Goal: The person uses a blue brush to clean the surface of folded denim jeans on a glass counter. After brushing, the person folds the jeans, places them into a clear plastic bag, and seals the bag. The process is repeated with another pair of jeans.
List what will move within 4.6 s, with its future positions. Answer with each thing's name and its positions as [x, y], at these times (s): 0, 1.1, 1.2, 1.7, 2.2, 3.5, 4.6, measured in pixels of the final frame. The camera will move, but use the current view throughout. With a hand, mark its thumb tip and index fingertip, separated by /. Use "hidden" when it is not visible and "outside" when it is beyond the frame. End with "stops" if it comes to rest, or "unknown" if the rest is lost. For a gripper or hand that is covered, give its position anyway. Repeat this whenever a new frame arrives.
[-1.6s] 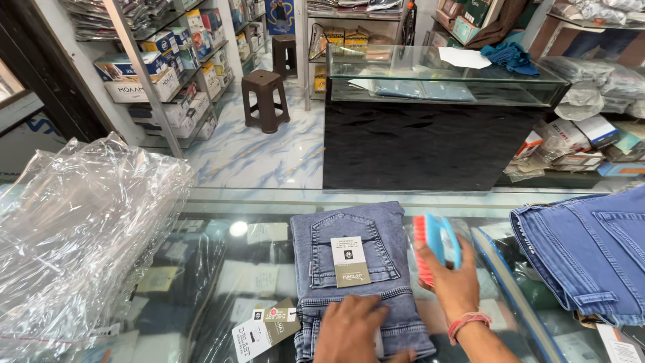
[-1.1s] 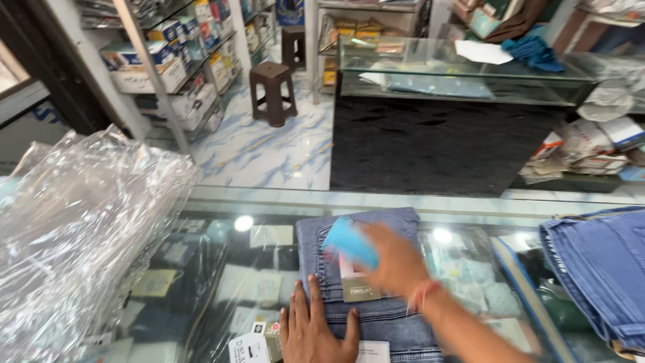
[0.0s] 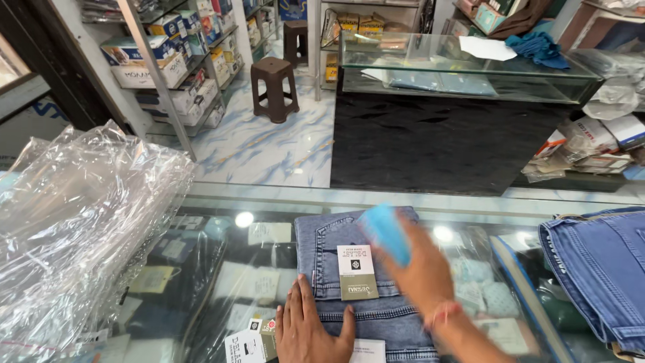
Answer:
blue scrub brush with red bristles: [386, 235] [426, 246] [435, 254] [458, 276] stops
folded grey-blue jeans with tags: [363, 285] [363, 285] [363, 285] [363, 285] [365, 292] [304, 268] [249, 258]
left hand: [347, 311]/[296, 270] [353, 313]/[306, 270] [352, 313]/[306, 271] [323, 336]/[295, 337] [280, 305]/[248, 297] [304, 349]/[289, 314] [162, 285]/[106, 262]
right hand: [377, 249]/[398, 215] [411, 254]/[441, 228] [422, 265]/[453, 238] [380, 314]/[412, 289] [375, 318]/[395, 292] [268, 296]/[300, 253] [189, 296]/[233, 245]

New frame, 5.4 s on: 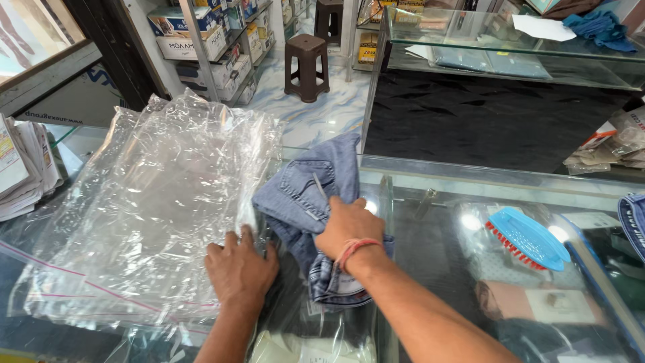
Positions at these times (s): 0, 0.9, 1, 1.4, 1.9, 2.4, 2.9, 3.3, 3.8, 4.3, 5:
folded grey-blue jeans with tags: [324, 215] [461, 244] [466, 249] [486, 251] [506, 263] [500, 254] [498, 251] [528, 241] [528, 248] [535, 230] [539, 248]
single clear plastic bag: hidden hidden hidden hidden hidden hidden [356, 227] [361, 231] [376, 236] [392, 218] [396, 207]
stack of clear plastic bags: [166, 212] [300, 236] [303, 238] [338, 246] [402, 273] [434, 285] [565, 336] stops
left hand: [270, 243]/[243, 226] [423, 275]/[385, 253] [431, 280]/[390, 257] [462, 275]/[419, 253] [450, 284]/[419, 260] [400, 283]/[369, 274] [405, 243]/[397, 258] [456, 293]/[425, 268] [464, 318]/[446, 295] [488, 295]/[476, 262] [431, 228]/[424, 242]
right hand: [328, 234]/[337, 208] [475, 268]/[486, 227] [483, 272]/[494, 231] [475, 277]/[506, 239] [471, 290]/[513, 245] [481, 279]/[505, 241] [487, 275]/[509, 241] [527, 269]/[543, 238] [537, 282]/[546, 243] [559, 276]/[567, 221] [573, 311]/[584, 252]

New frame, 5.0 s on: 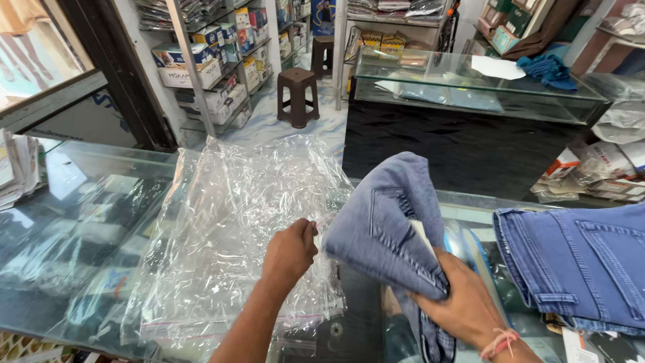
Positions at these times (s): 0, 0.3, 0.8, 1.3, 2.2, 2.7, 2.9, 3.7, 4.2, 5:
folded grey-blue jeans with tags: [397, 242] [374, 272] [358, 285] [348, 247] [332, 244] [325, 264] [323, 247] [316, 253] [336, 242] [332, 237]
single clear plastic bag: [287, 207] [286, 201] [307, 192] [332, 207] [320, 220] [318, 238] [322, 223] [317, 246] [342, 246] [339, 246]
left hand: [313, 223]/[313, 237] [328, 197]/[324, 202] [339, 221]/[340, 213] [356, 252]/[359, 241] [359, 274]/[366, 246] [338, 302]/[352, 277] [359, 299]/[371, 283] [367, 286]/[372, 274] [406, 311]/[414, 293] [315, 277]/[289, 287]
right hand: [409, 290]/[426, 244] [414, 326]/[398, 271] [401, 319]/[379, 276] [366, 298]/[372, 244] [357, 271]/[365, 228] [360, 293]/[365, 270] [375, 267]/[378, 244] [367, 280]/[356, 282] [382, 259]/[367, 261] [326, 281]/[347, 251]

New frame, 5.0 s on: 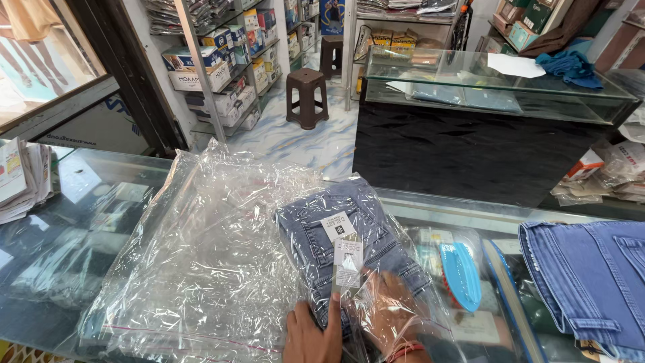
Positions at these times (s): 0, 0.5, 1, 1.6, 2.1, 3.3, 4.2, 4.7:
folded grey-blue jeans with tags: [351, 254] [345, 252] [348, 253] [347, 258] [341, 253] [407, 204] [405, 262] [398, 260]
single clear plastic bag: [358, 264] [353, 262] [358, 263] [357, 270] [351, 268] [407, 180] [405, 262] [398, 260]
left hand: [332, 298]/[305, 306] [321, 308]/[315, 319] [330, 309]/[318, 324] [346, 298]/[323, 320] [358, 324]/[318, 321] [352, 191]/[188, 157] [324, 191]/[306, 184] [378, 221]/[339, 223]
right hand: [344, 302]/[366, 270] [335, 292]/[361, 272] [347, 297]/[351, 275] [447, 304]/[434, 297] [371, 283]/[376, 247] [436, 204]/[433, 180] [489, 203]/[456, 200] [435, 205]/[444, 197]

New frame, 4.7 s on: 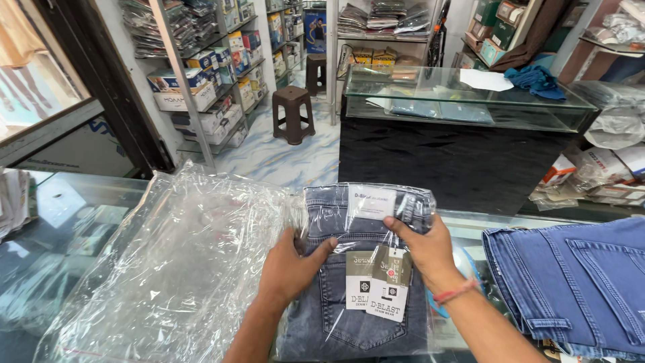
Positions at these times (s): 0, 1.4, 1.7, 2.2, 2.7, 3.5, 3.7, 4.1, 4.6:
folded grey-blue jeans with tags: [361, 274] [344, 285] stops
single clear plastic bag: [361, 274] [344, 285] stops
left hand: [332, 237]/[299, 241] [335, 258]/[328, 239] [335, 260]/[328, 239] [335, 261]/[327, 240] [341, 267]/[330, 248] [501, 288]/[485, 256] [532, 295]/[509, 260] [512, 304]/[487, 273] [465, 302]/[448, 290]
right hand: [386, 220]/[397, 211] [340, 255]/[348, 231] [341, 256]/[351, 235] [341, 257]/[352, 236] [358, 268]/[356, 260] [507, 285]/[496, 260] [537, 291]/[523, 265] [519, 299]/[502, 273] [465, 289]/[466, 269]

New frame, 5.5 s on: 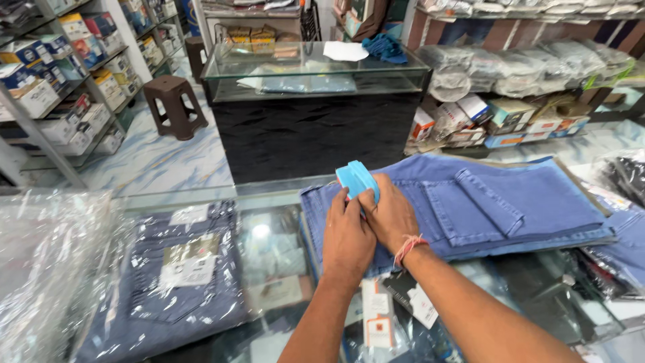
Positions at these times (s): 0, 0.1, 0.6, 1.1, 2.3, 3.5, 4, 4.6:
blue scrub brush with red bristles: [357, 183] [372, 185] [388, 179] [387, 176] [361, 183] [409, 196] stops
left hand: [361, 215]/[360, 192] [375, 213]/[367, 190] [376, 181]/[363, 170] [373, 177]/[343, 179] [346, 187]/[329, 172] [368, 191]/[339, 179] [366, 191]/[337, 180] [362, 194]/[334, 182]
right hand: [363, 189]/[370, 182] [379, 190]/[387, 182] [404, 175]/[408, 178] [405, 181]/[406, 170] [382, 191]/[384, 178] [440, 199]/[436, 185] stops

